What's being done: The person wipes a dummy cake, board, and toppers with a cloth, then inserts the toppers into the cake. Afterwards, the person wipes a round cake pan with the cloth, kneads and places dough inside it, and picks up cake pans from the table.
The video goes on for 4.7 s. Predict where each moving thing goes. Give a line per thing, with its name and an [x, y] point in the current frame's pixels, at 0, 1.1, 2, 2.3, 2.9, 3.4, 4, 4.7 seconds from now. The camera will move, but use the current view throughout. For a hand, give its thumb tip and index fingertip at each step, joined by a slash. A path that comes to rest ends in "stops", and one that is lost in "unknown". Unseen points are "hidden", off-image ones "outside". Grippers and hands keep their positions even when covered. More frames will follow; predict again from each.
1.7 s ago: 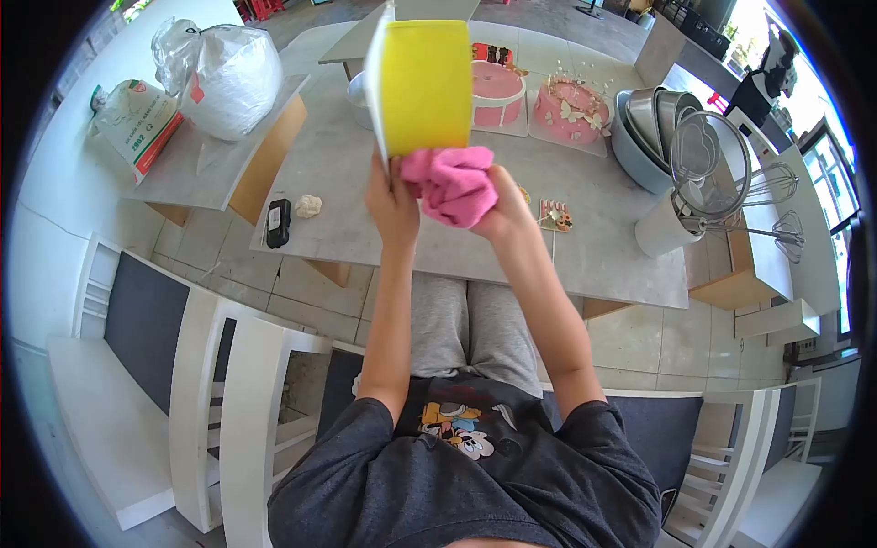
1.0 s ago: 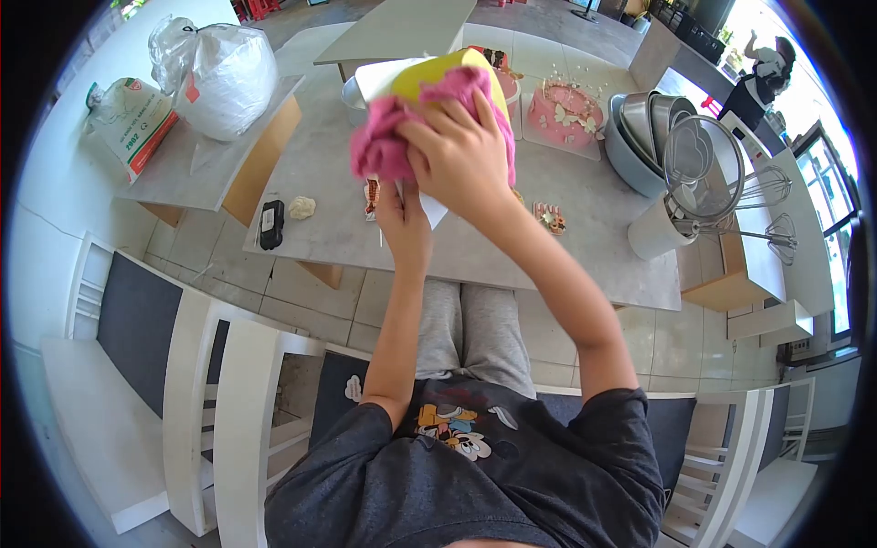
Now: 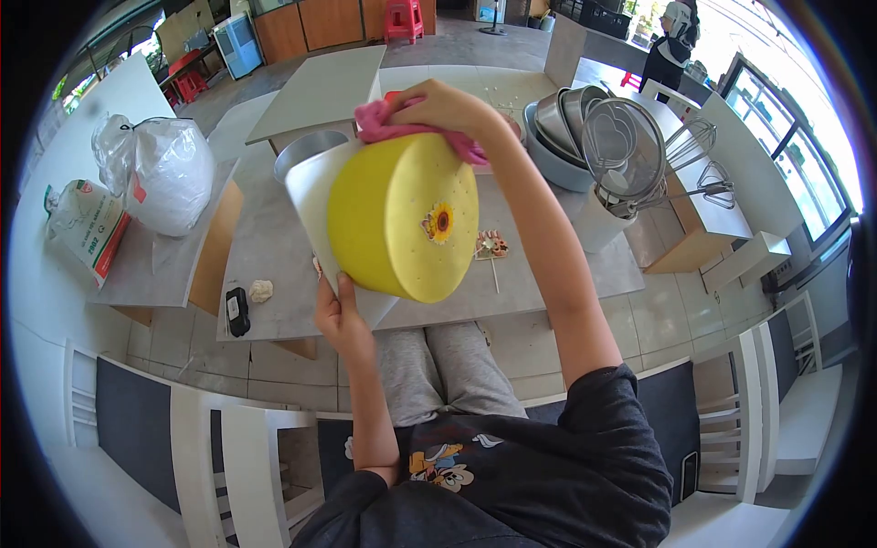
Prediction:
yellow dummy cake on square board: [395, 216] [344, 135] [402, 229] [414, 221] [366, 208] [376, 187] [385, 223] [357, 217]
pink cloth: [418, 130] [403, 207] [403, 189] [473, 149] [458, 231] [389, 248] [399, 148] [393, 192]
left hand: [340, 273]/[342, 258] [335, 248]/[305, 240] [367, 264]/[361, 245] [346, 270]/[347, 252] [327, 268]/[326, 250] [321, 271]/[327, 250] [327, 275]/[337, 259] [314, 274]/[326, 256]
right hand: [397, 120]/[389, 115] [333, 258]/[318, 253] [378, 152]/[371, 145] [437, 115]/[431, 117] [469, 194]/[468, 185] [375, 264]/[341, 255] [387, 135]/[368, 120] [394, 220]/[406, 193]

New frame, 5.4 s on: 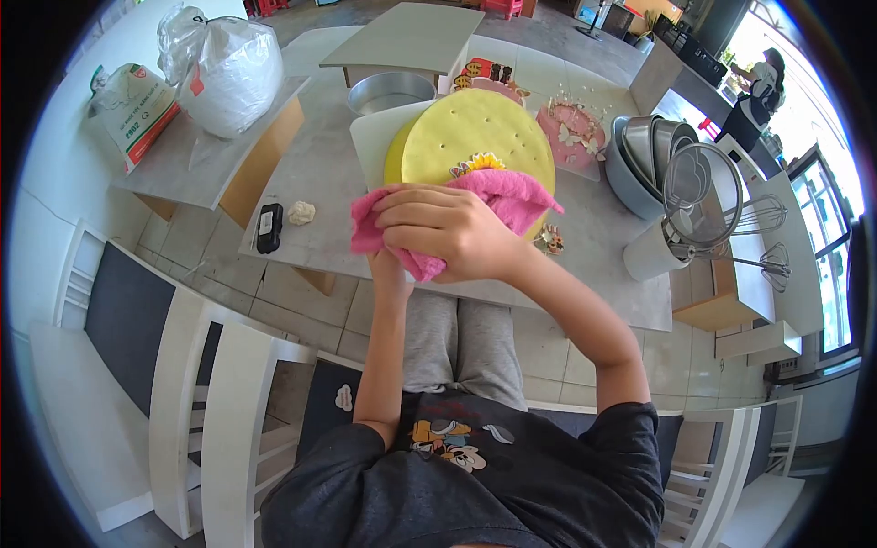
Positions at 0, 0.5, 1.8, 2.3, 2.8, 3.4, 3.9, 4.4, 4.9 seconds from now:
yellow dummy cake on square board: [463, 148] [453, 137] [407, 178] [444, 140] [442, 140] [408, 125] [475, 104] [408, 92] [425, 170]
pink cloth: [466, 208] [438, 198] [518, 111] [417, 200] [491, 260] [477, 250] [456, 181] [455, 187] [447, 92]
left hand: [391, 220]/[395, 202] [393, 211]/[404, 201] [383, 221]/[377, 206] [406, 227]/[385, 213] [374, 215]/[385, 191] [356, 214]/[365, 192] [418, 227]/[399, 198] [428, 231]/[411, 209] [382, 212]/[388, 199]
right hand: [416, 244]/[396, 229] [421, 227]/[412, 207] [519, 87]/[513, 74] [388, 263]/[366, 231] [516, 240]/[530, 219] [493, 205]/[483, 198] [396, 164]/[396, 118] [400, 167]/[429, 105] [511, 100]/[477, 110]

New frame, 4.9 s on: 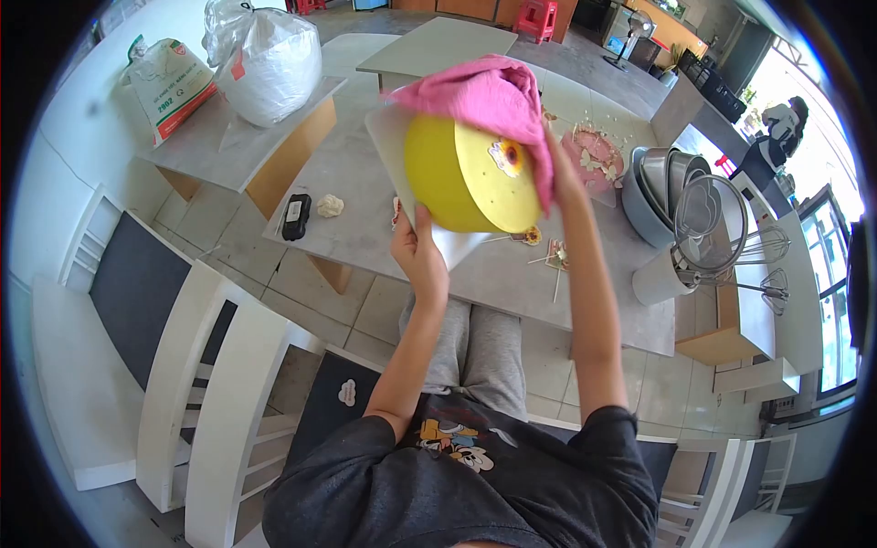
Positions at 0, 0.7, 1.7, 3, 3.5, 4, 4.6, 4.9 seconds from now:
yellow dummy cake on square board: [463, 174] [437, 134] [431, 155] [479, 167] [484, 201] [501, 199] [471, 204] [482, 204]
pink cloth: [486, 107] [531, 202] [492, 180] [542, 199] [581, 157] [445, 217] [521, 149] [536, 159]
left hand: [420, 207]/[425, 196] [391, 183]/[390, 170] [422, 195]/[430, 186] [430, 184]/[390, 154] [414, 170]/[428, 160] [418, 189]/[429, 175] [449, 204]/[458, 196] [470, 211]/[475, 217]
right hand: [544, 120]/[511, 127] [530, 212]/[526, 186] [466, 165]/[456, 132] [596, 154]/[599, 132] [645, 130]/[644, 116] [440, 241]/[463, 205] [522, 145]/[527, 123] [561, 128]/[558, 120]

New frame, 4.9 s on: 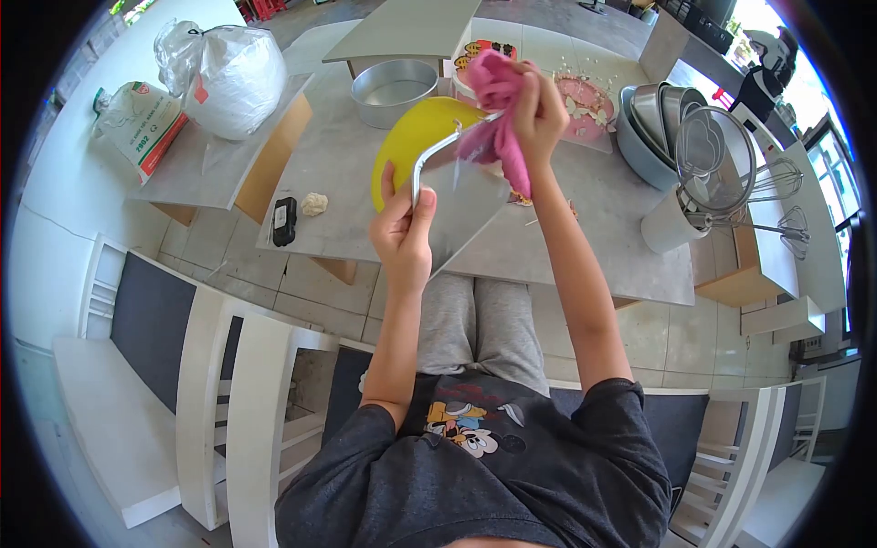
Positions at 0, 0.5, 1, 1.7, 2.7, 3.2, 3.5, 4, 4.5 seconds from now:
yellow dummy cake on square board: [441, 178] [451, 167] [423, 148] [466, 176] [435, 101] [481, 228] [471, 228] [453, 183] [426, 154]
pink cloth: [499, 116] [522, 140] [504, 127] [540, 160] [512, 186] [548, 165] [546, 166] [562, 220] [497, 129]
left hand: [428, 188]/[438, 193] [391, 184]/[408, 171] [341, 185]/[349, 162] [352, 186]/[355, 170] [355, 181]/[333, 171] [415, 172]/[417, 160] [392, 170]/[402, 170] [335, 177]/[344, 172] [345, 165]/[365, 153]
right hand: [520, 77]/[514, 69] [527, 138]/[540, 112] [509, 108]/[521, 81] [533, 118]/[546, 97] [519, 149]/[520, 130] [537, 156]/[516, 115] [537, 136]/[535, 105] [558, 195]/[555, 179] [496, 192]/[506, 148]

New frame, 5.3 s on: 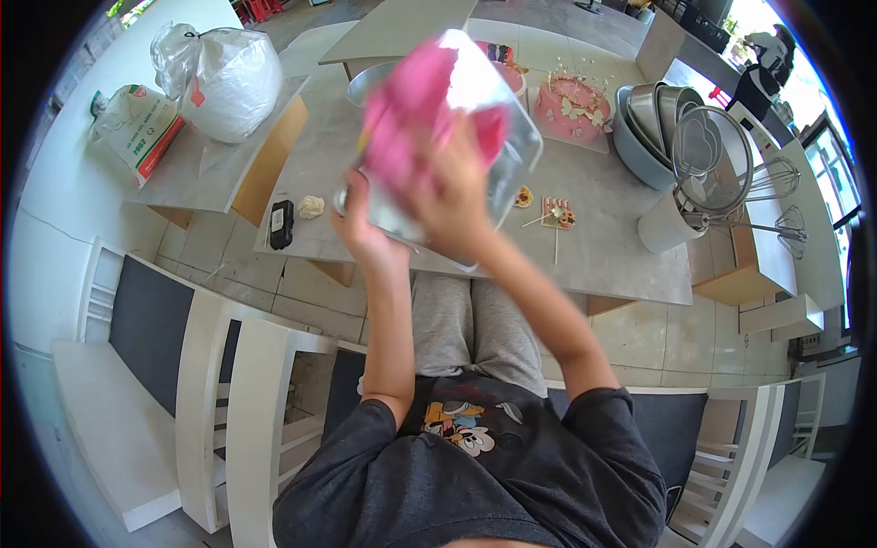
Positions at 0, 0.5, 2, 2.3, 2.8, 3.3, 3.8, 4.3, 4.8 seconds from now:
yellow dummy cake on square board: [466, 130] [427, 125] [428, 147] [436, 153] [409, 160] [410, 89] [433, 154] [397, 117] [450, 163]
pink cloth: [418, 123] [390, 193] [483, 127] [492, 81] [402, 96] [388, 114] [511, 88] [439, 195] [615, 226]
left hand: [345, 175]/[368, 159] [315, 179]/[339, 156] [381, 169]/[410, 155] [375, 182]/[405, 169] [373, 171]/[386, 162] [375, 184]/[381, 172] [355, 186]/[386, 181] [396, 176]/[393, 166] [388, 172]/[404, 176]
right hand: [408, 171]/[404, 137] [402, 243]/[391, 223] [458, 184]/[462, 140] [486, 104]/[494, 74] [401, 131]/[392, 108] [354, 147]/[354, 122] [469, 42]/[460, 50] [469, 170]/[453, 168] [623, 212]/[641, 199]

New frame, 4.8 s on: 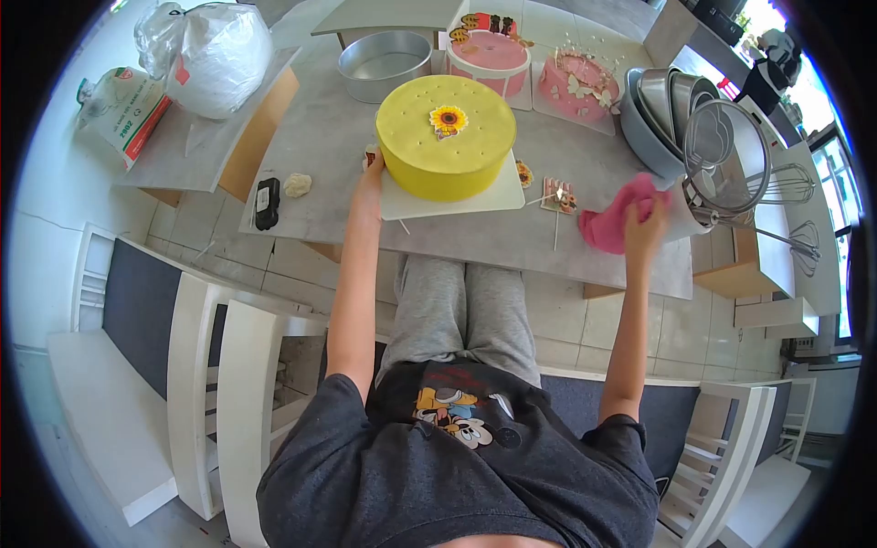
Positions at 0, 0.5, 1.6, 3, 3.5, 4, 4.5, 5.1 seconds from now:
yellow dummy cake on square board: [445, 140] [426, 128] [459, 131] [422, 124] stops
pink cloth: [621, 216] [621, 216] [621, 216] [482, 176] [448, 141] [449, 181] [440, 201] [504, 151]
sunflower bouquet cake topper: [523, 174] [523, 174] [523, 174] [484, 129] [449, 123] [409, 117] [405, 123] [425, 133]
left hand: [378, 149]/[397, 152] [360, 150]/[376, 150] [391, 137]/[400, 141] [469, 168]/[475, 147] [429, 158]/[428, 143] [419, 135]/[426, 127] [418, 137]/[429, 130] [406, 140]/[412, 176]
right hand: [629, 201]/[650, 190] [710, 500]/outside [497, 254]/[493, 229] [484, 185]/[472, 161] [446, 154]/[430, 131] [461, 153]/[442, 147] [429, 179]/[422, 169] [528, 142]/[517, 121]

